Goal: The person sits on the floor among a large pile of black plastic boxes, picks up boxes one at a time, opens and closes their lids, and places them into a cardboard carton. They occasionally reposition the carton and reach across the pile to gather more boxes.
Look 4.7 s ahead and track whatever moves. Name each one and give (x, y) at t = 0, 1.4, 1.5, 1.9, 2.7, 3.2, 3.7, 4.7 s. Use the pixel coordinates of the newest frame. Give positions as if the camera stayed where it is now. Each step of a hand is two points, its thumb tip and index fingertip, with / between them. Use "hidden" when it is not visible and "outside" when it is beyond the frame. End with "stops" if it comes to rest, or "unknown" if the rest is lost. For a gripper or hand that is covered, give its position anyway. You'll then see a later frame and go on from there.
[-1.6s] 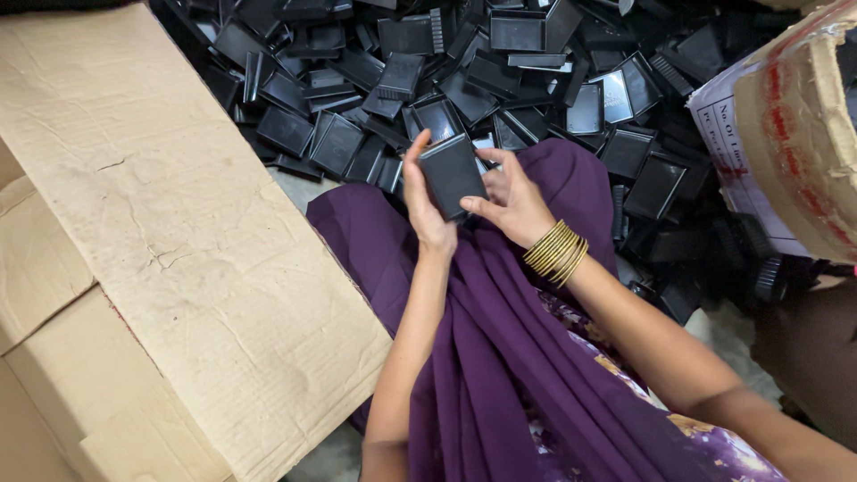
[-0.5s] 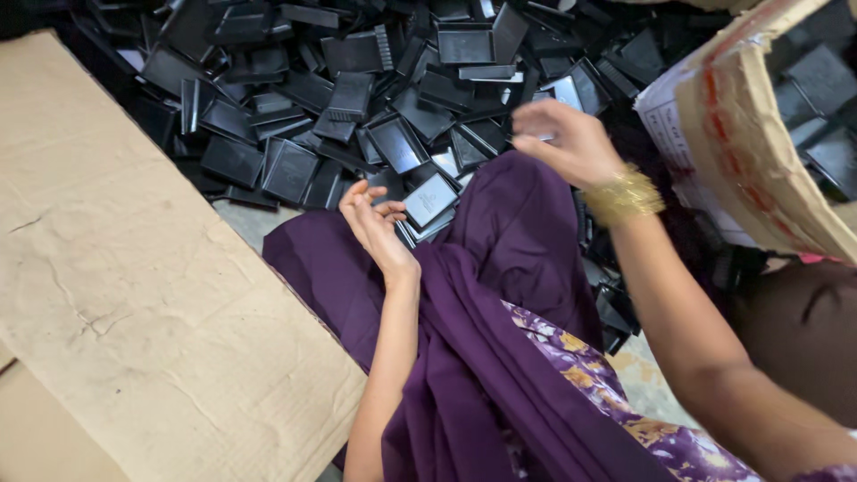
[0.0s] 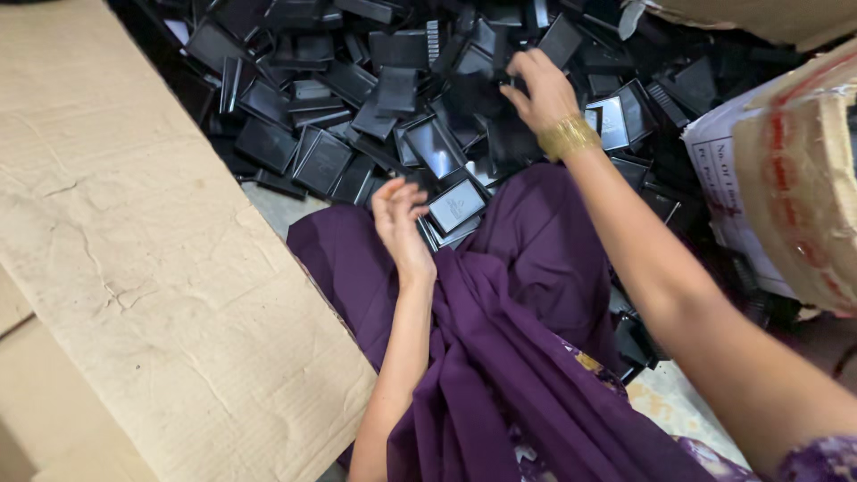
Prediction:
black plastic box: hidden (447, 216) (453, 214) (461, 214) (459, 256) hidden hidden hidden
black plastic box lid: hidden (556, 179) (520, 170) (470, 217) (459, 256) hidden hidden hidden
left hand: (403, 189)/(398, 175) (409, 189)/(440, 166) (416, 188)/(445, 165) (433, 195)/(455, 169) (406, 210)/(433, 236) (385, 205)/(417, 200) (441, 194)/(429, 173) (404, 197)/(418, 165)
right hand: (503, 92)/(514, 74) (536, 204)/(568, 165) (516, 217)/(539, 168) (463, 246)/(476, 180) (470, 278)/(477, 254) (585, 137)/(612, 101) (476, 237)/(468, 217) (453, 241)/(459, 187)

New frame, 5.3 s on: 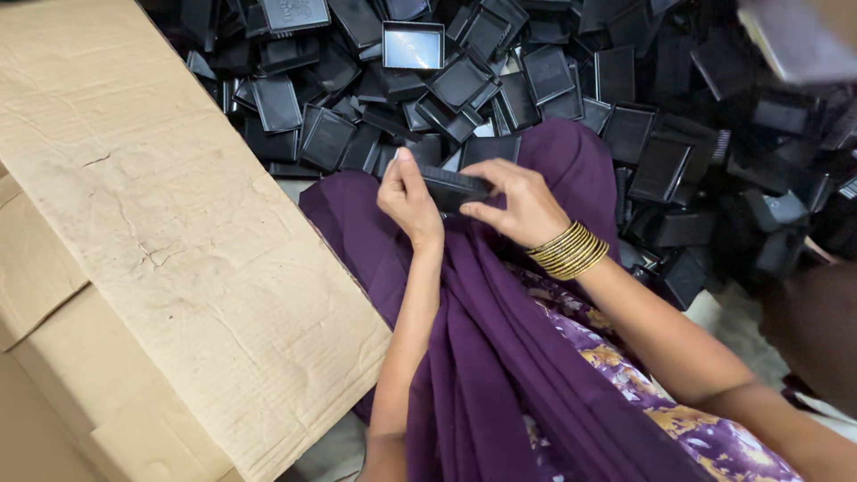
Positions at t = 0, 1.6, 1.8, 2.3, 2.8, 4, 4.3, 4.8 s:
large open cardboard carton: (141, 288) (141, 288) (141, 288) (141, 288) (141, 288) (31, 427) (7, 408) (65, 402)
shiny black plastic box half: (412, 46) (412, 46) (412, 46) (412, 46) (439, 60) hidden hidden hidden
left hand: (397, 154)/(418, 172) (402, 163)/(420, 168) (400, 170)/(419, 172) (401, 161)/(416, 165) (395, 157)/(405, 155) (229, 297)/(152, 315) (187, 298)/(122, 313) (250, 322)/(203, 331)
right hand: (465, 211)/(465, 177) outside (487, 83)/(476, 53) (441, 39)/(433, 27) (432, 104)/(444, 98) (446, 122)/(456, 110) (447, 124)/(456, 117) (446, 130)/(458, 124)

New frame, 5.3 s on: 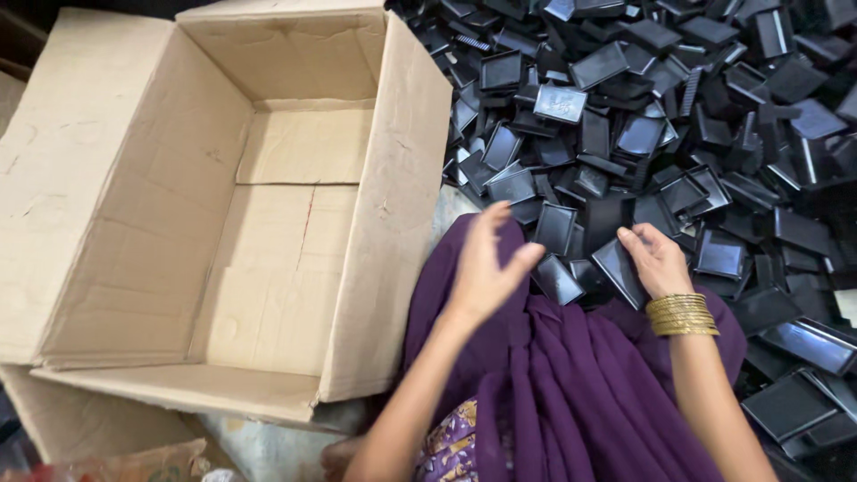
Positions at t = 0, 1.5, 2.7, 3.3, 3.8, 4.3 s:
black plastic box: (620, 270) (571, 270) (601, 277) (592, 296) hidden hidden
left hand: (533, 248)/(502, 202) (546, 255)/(571, 241) (593, 251)/(585, 264) (582, 261)/(577, 269) (539, 251)/(556, 253) (535, 246)/(540, 245)
right hand: (621, 232)/(622, 241) (562, 308)/(591, 257) (614, 296)/(616, 278) (593, 312)/(596, 297) (730, 282)/(731, 276) (649, 275)/(665, 250)

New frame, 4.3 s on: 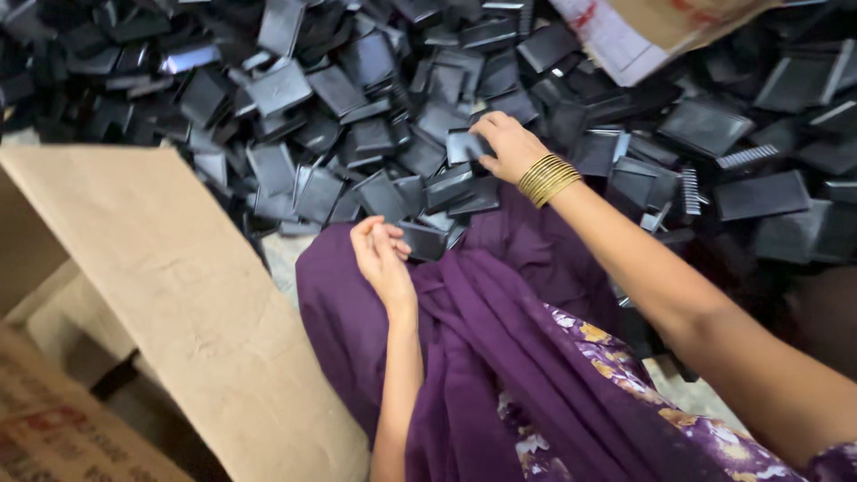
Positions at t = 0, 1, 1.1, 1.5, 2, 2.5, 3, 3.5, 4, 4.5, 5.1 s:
black plastic box: hidden (449, 163) (449, 177) (420, 197) (439, 209) (442, 229) (459, 218) (457, 221) (449, 217) (485, 200) hidden
black plastic box lid: hidden (529, 166) (512, 162) (460, 210) (448, 211) (442, 229) (459, 218) (457, 221) (449, 217) (485, 200) hidden
left hand: (377, 226)/(381, 219) (439, 191)/(437, 174) (434, 204)/(434, 180) (419, 220)/(421, 189) (412, 216)/(421, 179) (419, 205)/(422, 219) (425, 203)/(439, 209) (450, 206)/(448, 211) (407, 205)/(434, 208) (459, 208)/(459, 183) (358, 211)/(357, 203)
right hand: (484, 158)/(477, 129) (528, 207)/(538, 153) (514, 197)/(519, 149) (464, 247)/(463, 193) (452, 250)/(451, 181) (460, 245)/(459, 210) (475, 232)/(464, 205) (475, 230)/(464, 207) (485, 211)/(461, 205) (519, 189)/(501, 181) (396, 148)/(364, 119)

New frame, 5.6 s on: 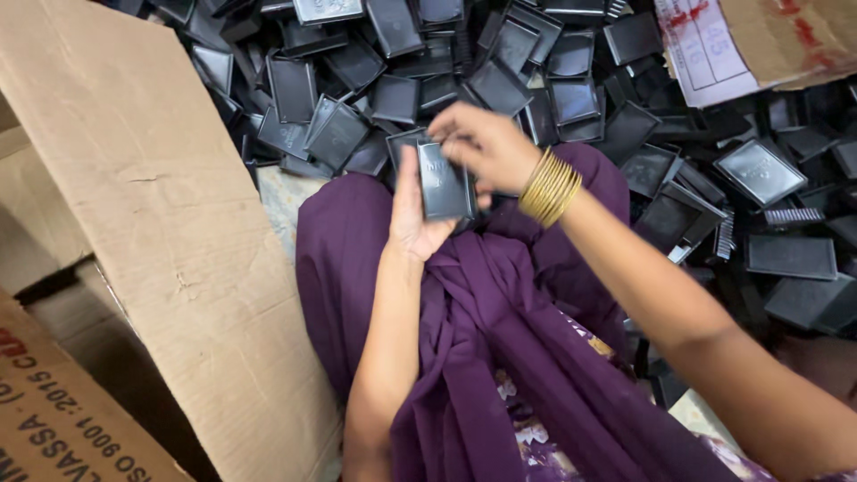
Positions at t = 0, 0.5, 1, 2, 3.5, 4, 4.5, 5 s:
black plastic box: (445, 181) (428, 177) (447, 179) (444, 221) hidden hidden hidden hidden
black plastic box lid: hidden (490, 152) (458, 184) (444, 221) hidden hidden hidden hidden
black plastic box: hidden hidden hidden hidden (489, 173) (398, 172) (404, 175) (436, 172)
black plastic box lid: hidden hidden hidden hidden hidden (448, 212) (481, 135) (445, 178)
left hand: (405, 152)/(449, 147) (389, 154)/(408, 119) (414, 163)/(431, 130) (376, 178)/(409, 205) (437, 154)/(469, 150) (364, 163)/(371, 138) (362, 163)/(383, 133) (400, 161)/(419, 131)
right hand: (451, 146)/(441, 125) (489, 190)/(499, 143) (449, 217)/(459, 152) (458, 249)/(461, 218) (505, 163)/(500, 132) (468, 221)/(450, 205) (475, 182)/(486, 129) (442, 219)/(448, 145)

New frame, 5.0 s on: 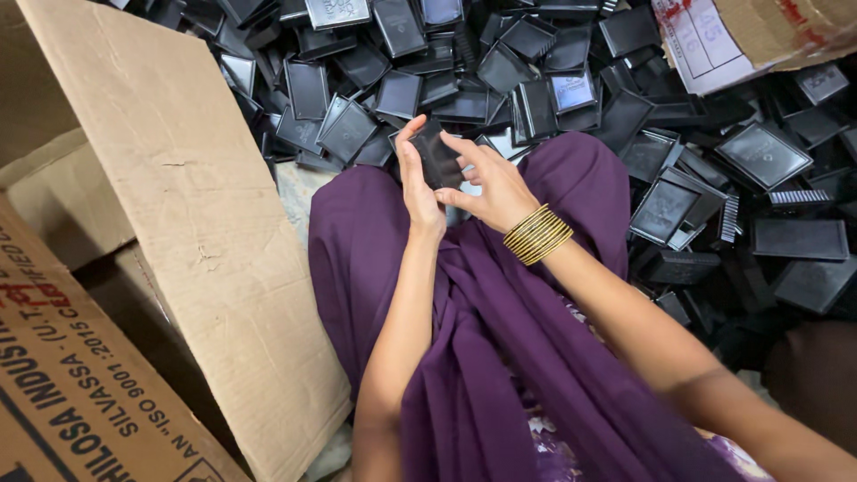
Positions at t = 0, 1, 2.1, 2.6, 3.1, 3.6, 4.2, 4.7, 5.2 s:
black plastic box: hidden hidden (422, 156) (434, 163) (448, 166) (453, 159) (456, 162) (442, 206) (473, 201)
black plastic box lid: hidden hidden hidden (565, 166) (542, 169) (468, 177) (456, 162) (442, 206) (473, 201)
left hand: (400, 144)/(419, 119) (367, 161)/(396, 137) (382, 142)/(409, 116) (396, 141)/(427, 123) (412, 143)/(442, 122) (418, 146)/(441, 121) (414, 149)/(431, 120) (358, 169)/(404, 182) (424, 156)/(450, 185)
right hand: (440, 200)/(445, 130) (578, 116)/(568, 102) (548, 72)/(557, 48) (598, 149)/(603, 155) (552, 197)/(569, 168) (467, 198)/(482, 170) (469, 188)/(486, 144) (463, 224)/(460, 198) (481, 219)/(491, 190)

